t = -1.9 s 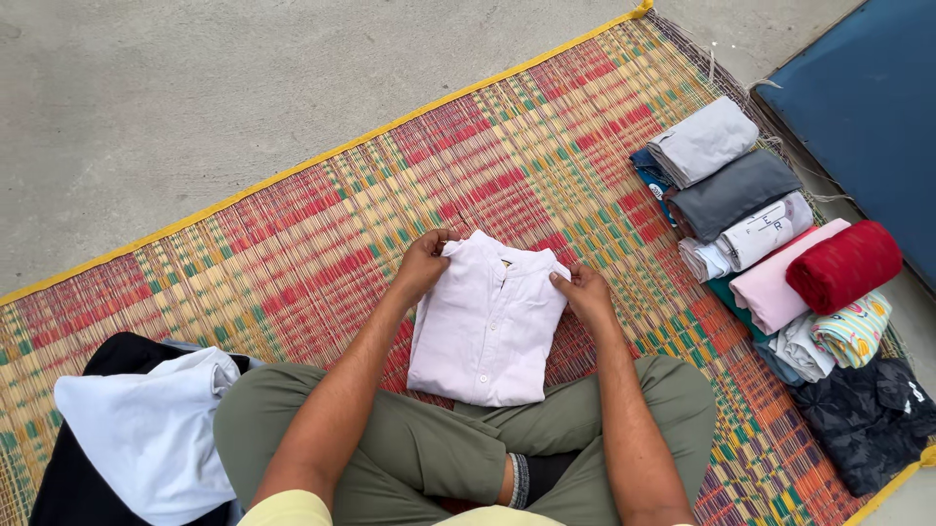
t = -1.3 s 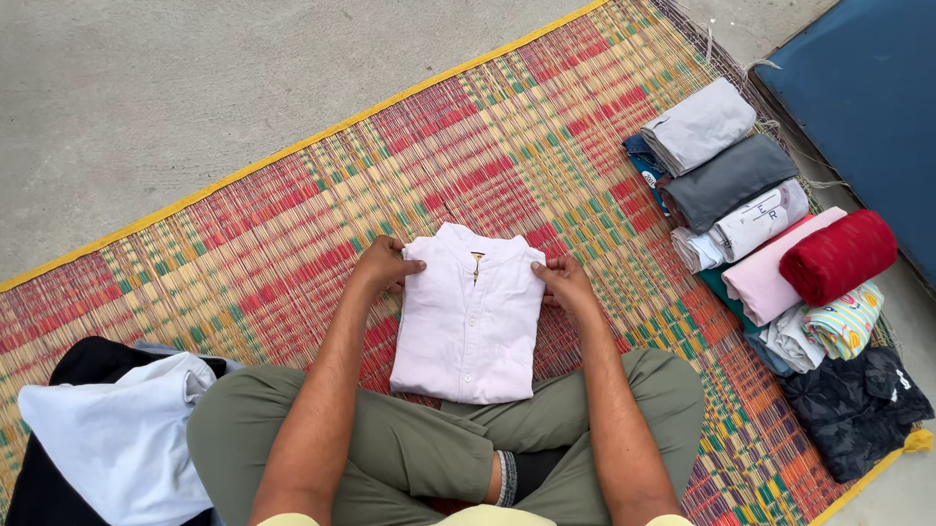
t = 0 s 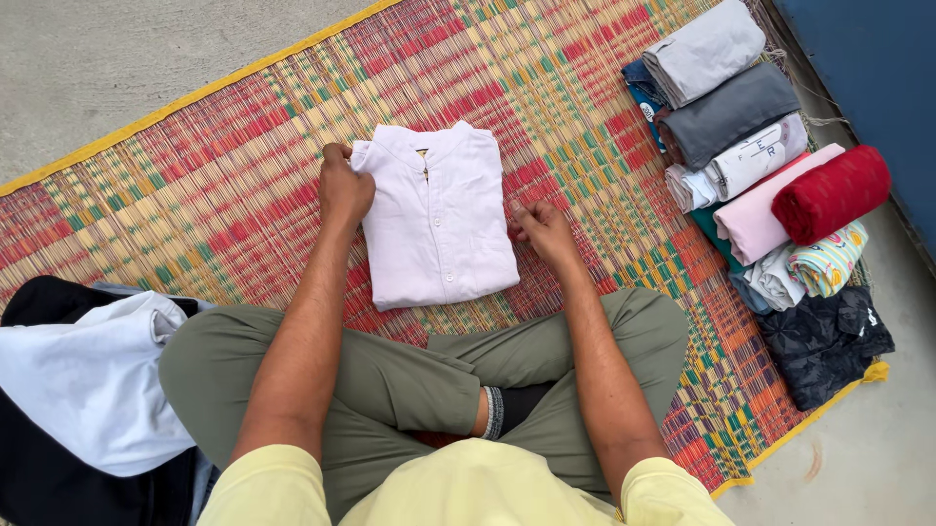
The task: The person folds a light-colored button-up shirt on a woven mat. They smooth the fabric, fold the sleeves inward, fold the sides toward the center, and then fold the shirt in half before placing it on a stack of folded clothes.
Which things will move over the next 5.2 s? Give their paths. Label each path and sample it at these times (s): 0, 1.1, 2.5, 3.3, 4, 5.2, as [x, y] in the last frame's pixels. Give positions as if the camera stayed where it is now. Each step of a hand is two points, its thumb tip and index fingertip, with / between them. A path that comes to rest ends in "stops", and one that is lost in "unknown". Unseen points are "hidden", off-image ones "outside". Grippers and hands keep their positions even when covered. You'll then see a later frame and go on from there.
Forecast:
folded pale pink button-up shirt: [434, 216] [427, 229] [444, 244] [443, 243] [443, 235] [434, 241]
left hand: [358, 179]/[343, 152] [496, 277]/[486, 213] [431, 216]/[409, 179] [430, 224]/[378, 197] [429, 222]/[375, 197] [413, 216]/[409, 198]
right hand: [510, 207]/[514, 219] [504, 297]/[518, 286] [448, 214]/[470, 169] [414, 188]/[422, 150] [402, 155]/[416, 144] [452, 185]/[429, 169]

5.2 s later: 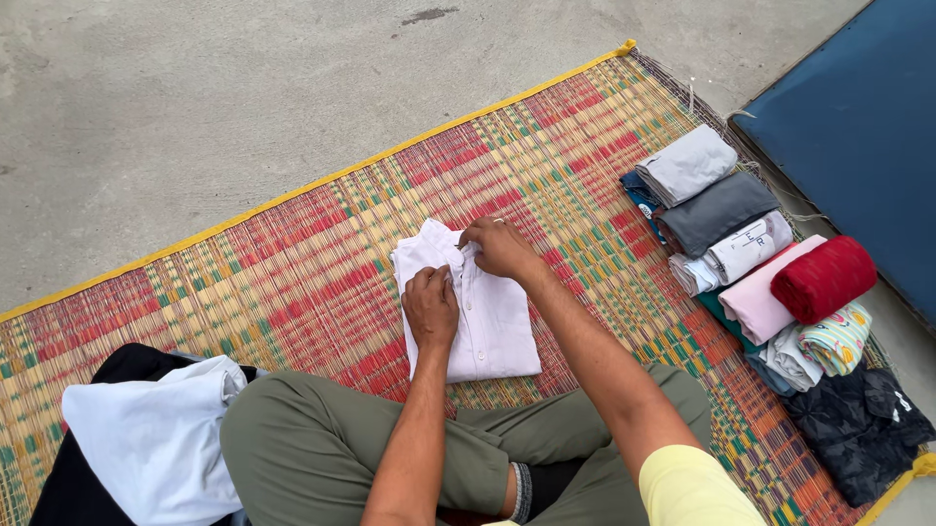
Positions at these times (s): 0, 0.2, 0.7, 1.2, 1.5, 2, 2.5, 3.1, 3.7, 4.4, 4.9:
folded pale pink button-up shirt: [468, 304] [463, 303] [461, 302] [457, 299] [460, 297] [468, 301] [461, 295] [464, 297] [477, 300] [601, 288] [863, 454]
left hand: [451, 282]/[447, 267] [453, 281]/[451, 267] [458, 283]/[444, 261] [460, 288]/[447, 253] [466, 287]/[446, 250] [413, 295]/[386, 290] [419, 290]/[399, 292] [425, 270]/[414, 273] [424, 275]/[427, 271] [547, 250]/[544, 220] [826, 383]/[831, 359]
right hand: [483, 257]/[464, 245] [474, 262]/[471, 252] [463, 254]/[471, 222] [461, 275]/[488, 232] [478, 248]/[505, 223] [529, 313]/[540, 307] [513, 310]/[530, 309] [511, 291]/[526, 292] [525, 273]/[518, 279] [682, 284]/[677, 261] outside

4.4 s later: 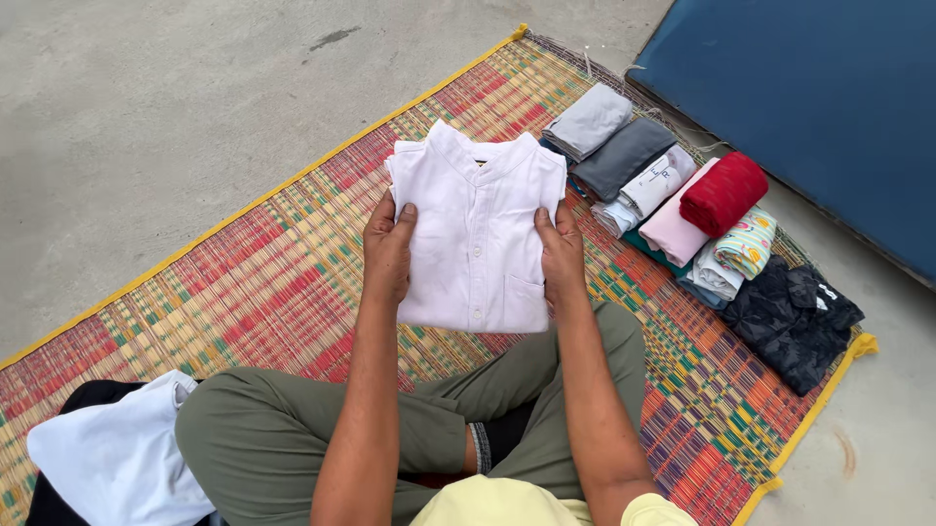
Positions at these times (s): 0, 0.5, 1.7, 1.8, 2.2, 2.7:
folded pale pink button-up shirt: [474, 231] [728, 323] [820, 292] stops
left hand: [416, 207]/[412, 183] [686, 271]/[690, 251] [739, 341]/[783, 308] [725, 332]/[774, 308] [734, 339]/[769, 299] [748, 367]/[784, 336]
right hand: [539, 212]/[534, 194] [799, 325]/[795, 307] [861, 331]/[854, 335] [860, 332]/[854, 337] [852, 330]/[861, 337] [787, 271]/[820, 253]

